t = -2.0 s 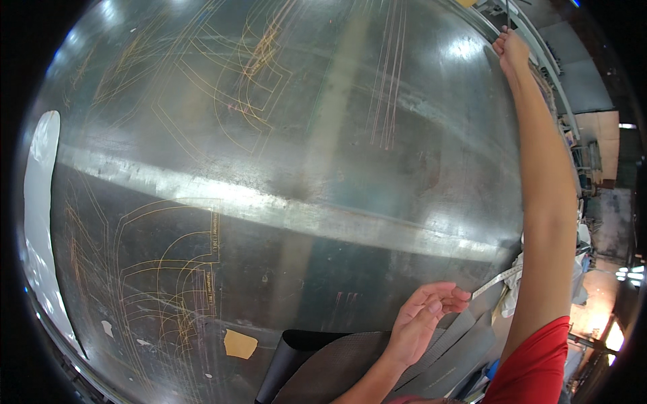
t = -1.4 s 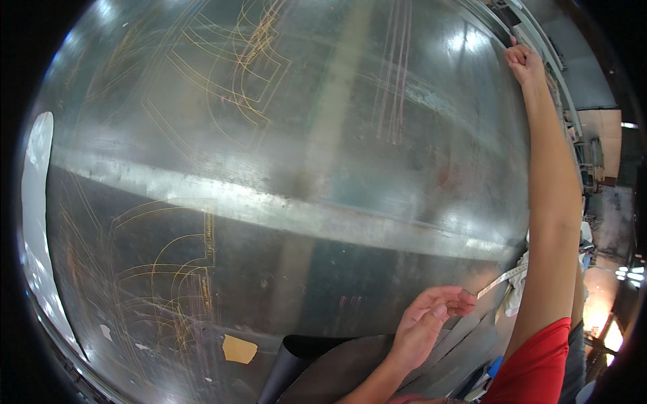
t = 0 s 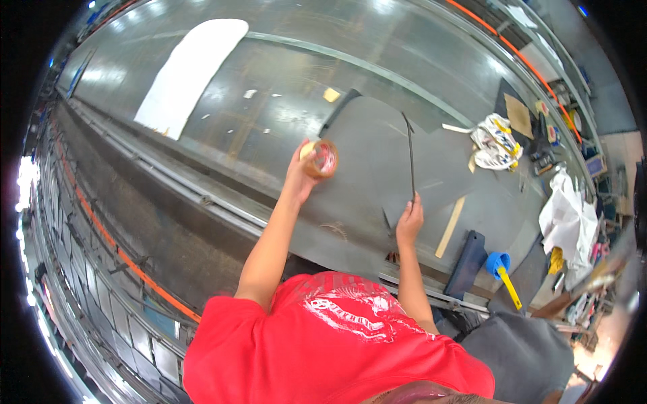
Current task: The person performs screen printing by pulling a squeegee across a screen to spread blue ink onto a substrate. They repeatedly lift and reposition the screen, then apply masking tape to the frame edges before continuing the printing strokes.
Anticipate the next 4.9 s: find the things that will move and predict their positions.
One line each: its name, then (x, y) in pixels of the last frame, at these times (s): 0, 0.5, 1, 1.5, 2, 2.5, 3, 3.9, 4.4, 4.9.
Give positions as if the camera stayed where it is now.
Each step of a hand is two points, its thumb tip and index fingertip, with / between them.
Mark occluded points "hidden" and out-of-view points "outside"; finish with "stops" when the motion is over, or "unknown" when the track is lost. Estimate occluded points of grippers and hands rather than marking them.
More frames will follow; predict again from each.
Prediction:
roll of tan tape: (319, 159) (172, 217) (111, 203) (90, 201) (71, 188) (69, 156) (65, 150) (53, 128) (62, 111) (77, 97)
thin black rod tool: (411, 157) (377, 154) (121, 186) hidden hidden hidden hidden hidden hidden hidden
strip of tan tape: hidden hidden hidden hidden hidden hidden hidden (58, 121) (65, 94) (67, 94)
left hand: (312, 152)/(307, 141) (158, 220)/(170, 204) (106, 214)/(112, 204) (89, 210)/(95, 206) (74, 190)/(72, 192) (71, 158)/(69, 160) (66, 149)/(65, 153) (54, 127)/(55, 127) (61, 110)/(62, 110) (76, 101)/(76, 100)
right hand: (410, 203)/(417, 193) (382, 192)/(389, 180) (123, 213)/(115, 201) (91, 208)/(94, 193) (74, 174)/(76, 173) (69, 154)/(72, 156) (66, 150)/(69, 149) (61, 113)/(62, 114) (66, 89)/(66, 89) (68, 88)/(69, 87)

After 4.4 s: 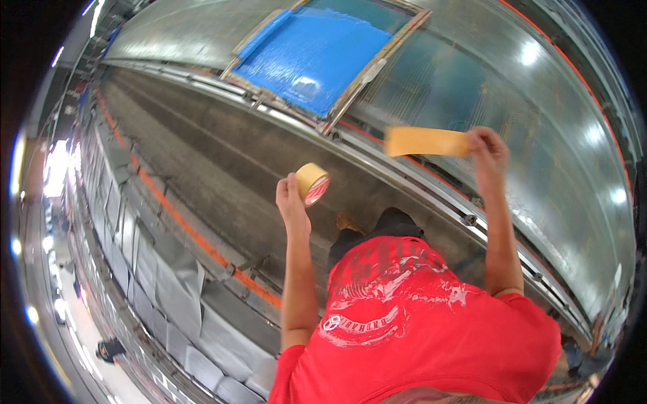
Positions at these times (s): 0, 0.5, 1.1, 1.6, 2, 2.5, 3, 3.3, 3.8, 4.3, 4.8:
roll of tan tape: (311, 184) (394, 152) (387, 128) stops
wooden printing screen with blue ink: (323, 56) (323, 56) (323, 56) (323, 56) (323, 56) (323, 56) (323, 56) (323, 56) (323, 56) (329, 56) (289, 15)
wooden squeegee with blue ink: (260, 34) (260, 34) (260, 34) (268, 44) (244, 50) (183, 85) (186, 89) (185, 87) (179, 75) stops
strip of tan tape: (427, 141) (467, 164) (431, 141) (337, 119) (330, 73) (312, 59) (301, 59) (305, 67) (329, 64) (393, 146) (395, 69)
left hand: (298, 174)/(300, 174) (393, 165)/(393, 160) (374, 137)/(382, 133) (250, 35)/(247, 44) (228, 51)/(237, 61) (175, 87)/(184, 93) (179, 91)/(187, 98) (176, 88)/(183, 96) (273, 65)/(272, 61) (375, 83)/(383, 69) outside
right hand: (471, 136)/(468, 135) (492, 150)/(498, 149) (457, 128)/(461, 129) (378, 109)/(386, 109) (366, 70)/(374, 70) (344, 53)/(351, 54) (333, 49)/(343, 51) (339, 58)/(348, 59) (368, 58)/(382, 61) (425, 144)/(431, 145) (400, 52)/(405, 48)

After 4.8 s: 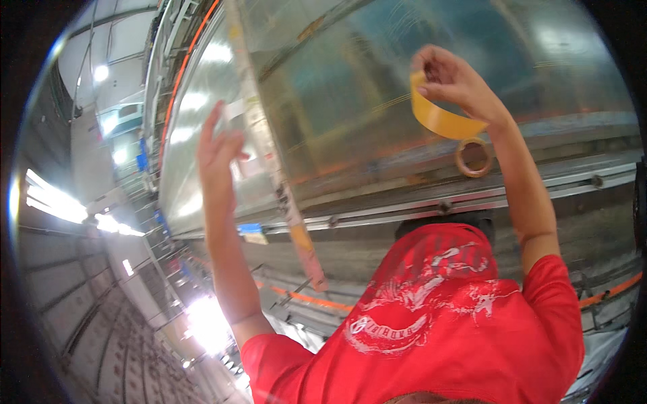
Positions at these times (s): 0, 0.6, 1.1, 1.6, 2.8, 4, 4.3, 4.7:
roll of tan tape: (473, 158) (473, 158) (473, 158) (473, 158) (473, 158) (474, 158) (483, 156) (500, 172)
wooden printing screen with blue ink: (265, 141) (206, 163) (201, 172) (201, 178) (202, 173) (252, 167) (269, 165) (341, 119)
strip of tan tape: (437, 116) (215, 79) (182, 122) (171, 126) (171, 127) hidden hidden hidden
left hand: (240, 134)/(221, 107) (132, 211)/(131, 204) (128, 212)/(129, 209) (130, 220)/(127, 221) (130, 215)/(134, 211) unknown
right hand: (419, 92)/(415, 73) (215, 76)/(221, 49) (178, 112)/(178, 85) (168, 113)/(168, 85) (177, 88)/(179, 85) (491, 167)/(483, 159) (487, 174)/(485, 163) (521, 177)/(510, 170)

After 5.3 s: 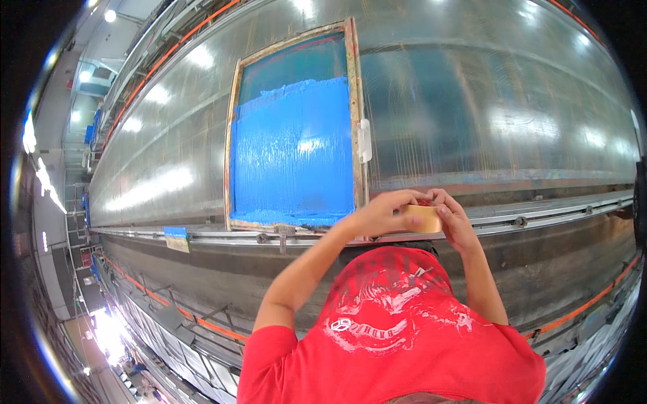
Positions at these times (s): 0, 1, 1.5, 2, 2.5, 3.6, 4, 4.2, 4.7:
roll of tan tape: (422, 218) (348, 391) outside hidden hidden hidden hidden hidden hidden
wooden printing screen with blue ink: (295, 131) (295, 131) (295, 131) (295, 131) (297, 145) (152, 158) (148, 167) (147, 167) (155, 155)
strip of tan tape: hidden (325, 279) (337, 266) (409, 252) (488, 235) (257, 118) (235, 111) stops
left hand: (416, 217)/(417, 206) (306, 314)/(309, 312) (331, 403)/outside (321, 334)/(314, 330) (386, 140)/(373, 121) (74, 167)/(74, 160) (68, 174)/(68, 171) (71, 170)/(68, 168) (111, 172)/(94, 147)
right hand: (430, 212)/(431, 210) (339, 233)/(342, 228) (331, 247)/(332, 238) (430, 234)/(433, 225) (523, 231)/(526, 228) (263, 110)/(273, 92) (239, 104)/(248, 83) (234, 105)/(243, 84) (225, 106)/(236, 85)

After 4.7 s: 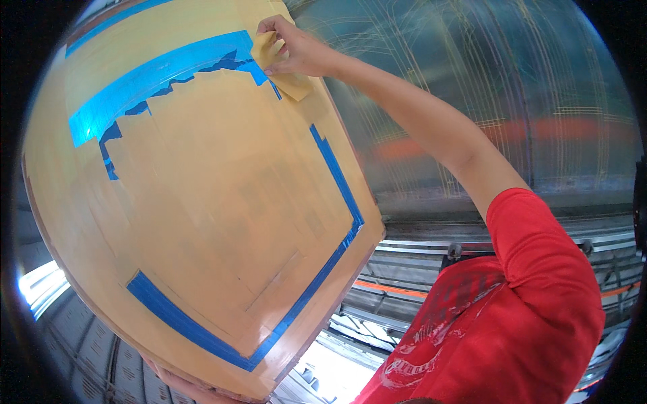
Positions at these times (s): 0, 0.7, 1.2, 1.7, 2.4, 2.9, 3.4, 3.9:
wooden printing screen with blue ink: (207, 192) (211, 194) (207, 192) (207, 188) (210, 180) (215, 172) (217, 184) (203, 198)
strip of tan tape: (281, 69) (308, 44) (276, 75) (277, 76) (277, 97) hidden hidden hidden
left hand: (204, 378)/(148, 351) (172, 362)/(140, 341) (162, 359)/(138, 339) (154, 359)/(140, 339) (154, 346)/(147, 331) (149, 330)/(143, 316) (152, 344)/(143, 330) (153, 359)/(144, 348)
right hand: (265, 70)/(259, 29) (307, 46)/(319, 4) (272, 73)/(272, 31) (280, 43)/(280, 24) (295, 164)/(296, 118) (302, 174)/(295, 141) (312, 193)/(310, 184) (280, 174)/(275, 169)

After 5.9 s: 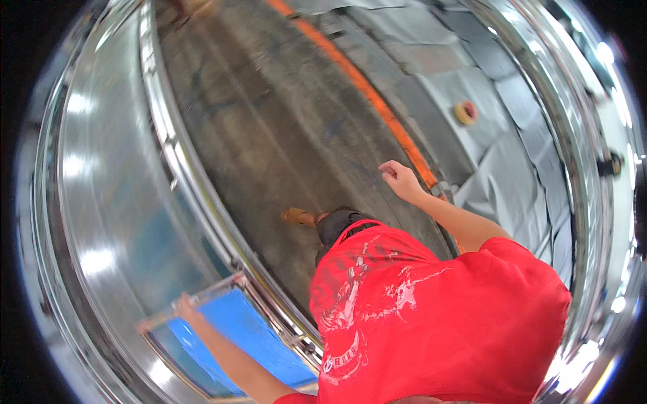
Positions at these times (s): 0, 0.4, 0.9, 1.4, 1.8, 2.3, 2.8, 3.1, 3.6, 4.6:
roll of tan tape: (466, 113) (466, 113) (433, 129) (423, 90) (435, 76) (436, 69) (436, 69) hidden hidden hidden
wooden printing screen with blue ink: (227, 343) (274, 309) (274, 309) (274, 309) (274, 309) (274, 309) (274, 309) (241, 397) outside outside
strip of tan tape: hidden hidden hidden (444, 102) (479, 96) (437, 122) (320, 111) (253, 161) (162, 283) outside
left hand: (188, 293)/(187, 295) (186, 266)/(174, 277) (444, 117)/(443, 104) (440, 92)/(426, 87) (437, 68)/(430, 75) (417, 81)/(415, 75) (201, 275)/(195, 282) (200, 291)/(196, 294) (196, 360)/(184, 364) outside
right hand: (390, 173)/(387, 168) (469, 136)/(480, 124) (450, 121)/(446, 115) (457, 107)/(454, 104) (501, 113)/(499, 112) (457, 122)/(457, 118) (341, 96)/(331, 91) (249, 137)/(234, 135) (151, 268)/(138, 272) outside

